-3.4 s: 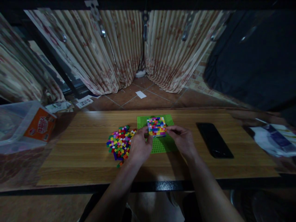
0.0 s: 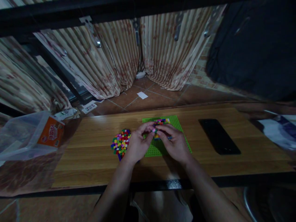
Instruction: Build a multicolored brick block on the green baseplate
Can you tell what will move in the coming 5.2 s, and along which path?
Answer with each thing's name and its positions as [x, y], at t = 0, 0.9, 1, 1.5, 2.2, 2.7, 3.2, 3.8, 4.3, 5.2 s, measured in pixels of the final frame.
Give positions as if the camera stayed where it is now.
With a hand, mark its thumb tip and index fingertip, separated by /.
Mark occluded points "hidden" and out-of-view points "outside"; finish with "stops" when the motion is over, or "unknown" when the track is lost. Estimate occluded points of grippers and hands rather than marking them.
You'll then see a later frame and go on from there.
small green brick: [155, 127] [170, 124] [172, 125] [169, 131] [170, 131] hidden hidden hidden hidden hidden
small pink brick: [154, 130] [152, 131] [151, 133] [156, 136] [156, 136] [156, 136] [158, 135] [164, 132] [168, 130] [166, 131]
left hand: [154, 133]/[156, 123] [153, 133]/[155, 131] [153, 134]/[155, 133] [156, 139]/[160, 137] [155, 139]/[159, 137] [157, 138]/[160, 136] [158, 138]/[159, 130] [158, 136]/[158, 128] [155, 135]/[158, 130] [157, 139]/[163, 135]
right hand: [158, 132]/[154, 129] [171, 127]/[167, 125] [176, 126]/[172, 124] [172, 133]/[169, 132] [169, 131]/[171, 131] [168, 132]/[170, 131] [160, 135]/[158, 132] [162, 134]/[159, 134] [170, 132]/[167, 132] [168, 133]/[166, 132]

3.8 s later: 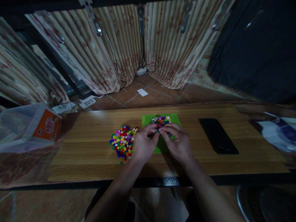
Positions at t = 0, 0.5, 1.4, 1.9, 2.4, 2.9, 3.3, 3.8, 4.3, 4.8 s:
small green brick: hidden hidden hidden hidden hidden hidden [157, 130] [160, 131] [163, 130] hidden
left hand: [157, 134]/[158, 126] [155, 132]/[158, 127] [156, 137]/[163, 132] [157, 137]/[163, 132] [158, 139]/[165, 133] [158, 139]/[164, 132] [155, 134]/[159, 127] [157, 134]/[160, 126] [159, 138]/[163, 131] [160, 138]/[163, 131]
right hand: [162, 131]/[159, 131] [170, 129]/[167, 129] [168, 130]/[166, 130] [170, 128]/[168, 127] [169, 128]/[168, 128] [167, 128]/[166, 128] [172, 126]/[169, 126] [163, 132]/[159, 131] [165, 130]/[162, 128] [170, 128]/[169, 124]

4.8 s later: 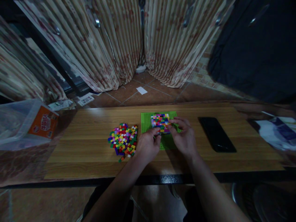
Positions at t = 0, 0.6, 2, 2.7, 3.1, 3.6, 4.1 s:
small yellow brick: hidden hidden hidden hidden [148, 128] [156, 131] [170, 126]
left hand: [159, 136]/[162, 129] [159, 137]/[162, 129] [135, 127]/[139, 124] [135, 128]/[136, 130] [149, 128]/[149, 128] [157, 131]/[153, 129] [152, 128]/[150, 127]
right hand: [169, 126]/[168, 122] [167, 126]/[167, 121] [169, 125]/[168, 123] [169, 125]/[167, 124] [160, 129]/[156, 125] [158, 131]/[153, 130] [172, 127]/[169, 126]

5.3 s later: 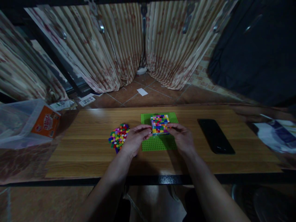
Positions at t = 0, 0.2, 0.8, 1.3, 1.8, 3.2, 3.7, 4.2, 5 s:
small red brick: hidden hidden [155, 130] [157, 128] [155, 127] [157, 127] [158, 128] [161, 127] hidden
left hand: [153, 130]/[152, 128] [155, 131]/[153, 128] [155, 131]/[156, 126] [155, 130]/[159, 128] [157, 131]/[159, 130] [156, 131]/[156, 131] [149, 129]/[150, 127] stops
right hand: [166, 128]/[168, 126] [166, 127]/[167, 126] [162, 129]/[159, 126] [158, 130]/[154, 128] [157, 129]/[153, 125] [159, 129]/[156, 128] [159, 128]/[157, 127] [162, 127]/[160, 126] [159, 125]/[160, 123]

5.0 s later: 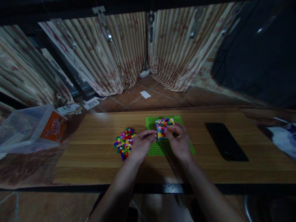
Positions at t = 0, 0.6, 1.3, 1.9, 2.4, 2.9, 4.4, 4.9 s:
small pink brick: [156, 135] [156, 134] [159, 135] [159, 136] [162, 133] [161, 132] hidden hidden
right hand: [166, 130]/[166, 128] [166, 130]/[166, 129] [162, 137]/[156, 134] [161, 138]/[158, 136] [164, 135]/[161, 134] [163, 133]/[160, 132] [163, 131]/[162, 129] [163, 131]/[160, 129]

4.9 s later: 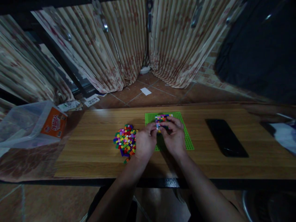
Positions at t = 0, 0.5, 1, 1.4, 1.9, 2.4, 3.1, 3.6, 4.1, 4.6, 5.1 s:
small purple brick: hidden hidden hidden hidden hidden [140, 158] [149, 145] [166, 128] [161, 127] stops
left hand: [156, 129]/[157, 125] [156, 130]/[156, 123] [156, 130]/[157, 127] [155, 132]/[159, 130] [154, 134]/[159, 130] [129, 122]/[131, 117] [136, 124]/[139, 120] [147, 129]/[151, 125] [151, 132]/[155, 129] stops
right hand: [162, 127]/[160, 125] [165, 125]/[161, 124] [167, 124]/[163, 124] [167, 124]/[162, 124] [169, 124]/[165, 123] [140, 163]/[140, 159] [150, 147]/[146, 145] [169, 131]/[167, 128] [162, 128]/[161, 126] [163, 129]/[161, 128] [163, 129]/[162, 124]

